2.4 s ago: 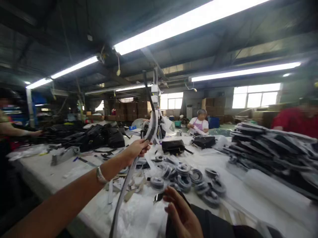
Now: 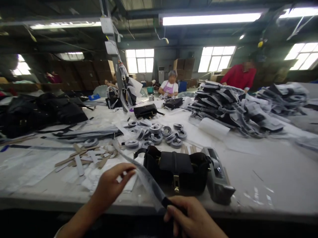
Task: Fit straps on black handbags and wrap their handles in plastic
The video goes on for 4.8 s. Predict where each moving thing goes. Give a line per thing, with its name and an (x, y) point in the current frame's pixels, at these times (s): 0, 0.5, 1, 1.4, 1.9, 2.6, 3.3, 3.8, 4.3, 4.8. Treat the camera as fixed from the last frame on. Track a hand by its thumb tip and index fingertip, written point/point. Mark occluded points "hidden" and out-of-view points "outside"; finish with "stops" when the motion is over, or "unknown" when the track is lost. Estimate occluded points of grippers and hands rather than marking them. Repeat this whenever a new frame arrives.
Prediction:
black strap in clear plastic sleeve: (134, 165) (125, 168) (121, 169) (123, 174) (124, 178) (115, 180) (118, 180) (134, 179) (141, 177) (151, 164)
left hand: (135, 173)/(135, 169) (156, 195)/(152, 200) (152, 193)/(147, 197) (146, 194)/(154, 194) (141, 194)/(147, 193) (138, 194)/(143, 192) (159, 195)/(157, 204) (179, 187)/(175, 199) (173, 197)/(169, 204) (200, 167)/(197, 162)
right hand: (166, 207)/(164, 219) (184, 224)/(174, 229) (207, 231)/(196, 227) (208, 225)/(205, 224) (206, 225)/(202, 216) (201, 225)/(200, 216) (201, 196)/(194, 203) (200, 188)/(193, 198) (205, 189)/(198, 198) (224, 169)/(219, 159)

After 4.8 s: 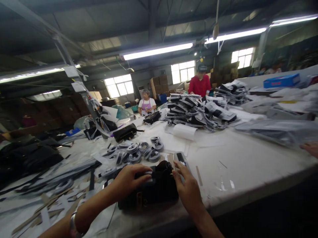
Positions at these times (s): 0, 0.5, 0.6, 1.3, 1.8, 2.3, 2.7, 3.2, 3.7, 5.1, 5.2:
black strap in clear plastic sleeve: (102, 190) (118, 185) (118, 185) (120, 186) (121, 188) (122, 191) (120, 189) (119, 187) (119, 197) (119, 194) (118, 197)
left hand: (150, 176)/(153, 172) (161, 164)/(156, 168) (161, 166)/(155, 169) (162, 171)/(157, 172) (159, 174)/(155, 176) (162, 177)/(159, 179) (155, 177)/(150, 178) (158, 177)/(150, 180) (159, 177)/(155, 181) (155, 177)/(151, 181) (154, 179)/(151, 183)
right hand: (174, 171)/(173, 162) (162, 172)/(162, 164) (161, 174)/(161, 165) (160, 178)/(160, 170) (159, 184)/(159, 176) (160, 181)/(159, 174) (155, 186)/(157, 179) (156, 184)/(157, 176) (155, 182)/(158, 176) (155, 184)/(157, 177) (154, 186)/(156, 179)

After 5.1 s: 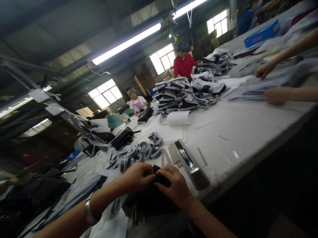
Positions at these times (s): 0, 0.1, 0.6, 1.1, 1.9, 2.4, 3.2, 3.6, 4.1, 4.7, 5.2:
black strap in clear plastic sleeve: (117, 208) (117, 212) (115, 228) (115, 236) (115, 234) (152, 185) (156, 192) (156, 195) (128, 221) (131, 217) (155, 185)
black handbag with gold clasp: (147, 200) (147, 200) (147, 200) (147, 200) (147, 200) (147, 208) (147, 207) (145, 208) (150, 205) (149, 204) (148, 206)
left hand: (153, 176)/(150, 181) (153, 178)/(150, 183) (153, 181)/(155, 170) (152, 183)/(155, 176) (151, 184)/(157, 178) (157, 199)/(159, 188) (154, 200)/(155, 189) (155, 200)/(155, 187) (160, 190)/(154, 189) (160, 189)/(153, 187) (157, 195)/(152, 193)
right hand: (156, 182)/(156, 174) (155, 185)/(155, 177) (160, 185)/(156, 178) (160, 188)/(156, 177) (156, 188)/(154, 182) (156, 192)/(158, 193) (199, 193)/(199, 191) (164, 195)/(163, 188) (163, 187)/(163, 187) (164, 187)/(166, 186) (163, 192)/(165, 190)

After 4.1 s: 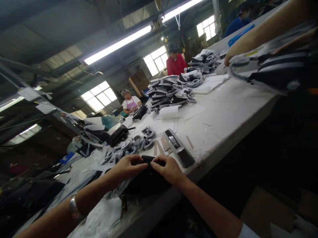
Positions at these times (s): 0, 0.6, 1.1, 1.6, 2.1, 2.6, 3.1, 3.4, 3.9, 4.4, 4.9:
black strap in clear plastic sleeve: (120, 189) (123, 186) (145, 162) (144, 170) (143, 173) (144, 173) (142, 179) (141, 178) (117, 177) (99, 183) (89, 174)
black handbag with gold clasp: (142, 181) (140, 180) (139, 181) (140, 184) (139, 186) (140, 186) (138, 188) (138, 189) (134, 182) (127, 191) (127, 191)
left hand: (148, 164)/(144, 166) (149, 164)/(144, 165) (147, 169)/(143, 169) (146, 174)/(147, 169) (146, 178)/(149, 169) (148, 177)/(149, 166) (146, 181)/(148, 172) (145, 180)/(147, 170) (119, 167)/(126, 162) (95, 198)/(106, 208) (48, 184)/(56, 178)
right hand: (152, 163)/(152, 163) (153, 163)/(155, 163) (152, 167)/(154, 166) (151, 171)/(153, 170) (151, 175)/(153, 173) (151, 174)/(154, 175) (150, 180)/(155, 179) (150, 179)/(154, 180) (140, 170)/(137, 157) (117, 170)/(120, 166) (111, 170)/(125, 165)

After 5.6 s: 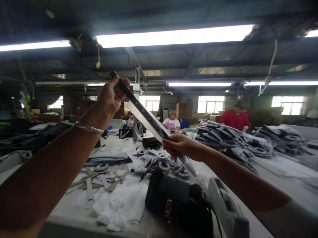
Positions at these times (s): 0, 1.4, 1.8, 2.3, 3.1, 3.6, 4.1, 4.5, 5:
black strap in clear plastic sleeve: (174, 147) (173, 176) (173, 186) (174, 187) (178, 194) (164, 192) (157, 204) (161, 164) (172, 169)
black handbag with gold clasp: (178, 205) hidden (177, 202) (177, 202) (172, 202) (171, 203) (172, 208) (171, 211) (172, 215)
right hand: (163, 142)/(168, 151) (181, 139)/(185, 146) (174, 156)/(178, 166) (175, 160)/(178, 168) (165, 163)/(168, 168) (161, 154)/(160, 162) (152, 141)/(156, 145) (183, 123)/(180, 125) (176, 159)/(172, 160)

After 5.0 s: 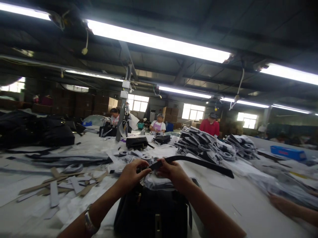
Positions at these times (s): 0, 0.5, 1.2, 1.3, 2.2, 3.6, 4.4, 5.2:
black strap in clear plastic sleeve: (157, 168) (155, 170) (156, 171) (156, 171) (148, 174) (144, 171) (144, 172) (139, 166)
left hand: (151, 170)/(150, 166) (151, 168)/(152, 166) (152, 174)/(149, 165) (151, 173)/(149, 165) (147, 181)/(148, 167) (146, 174)/(144, 167) (136, 168)/(137, 164) (117, 172)/(120, 168)
right hand: (162, 158)/(157, 160) (162, 158)/(158, 160) (162, 159)/(155, 165) (160, 160)/(153, 166) (187, 137)/(182, 138) (144, 176)/(146, 170) (143, 174)/(143, 167) (142, 170)/(137, 160)

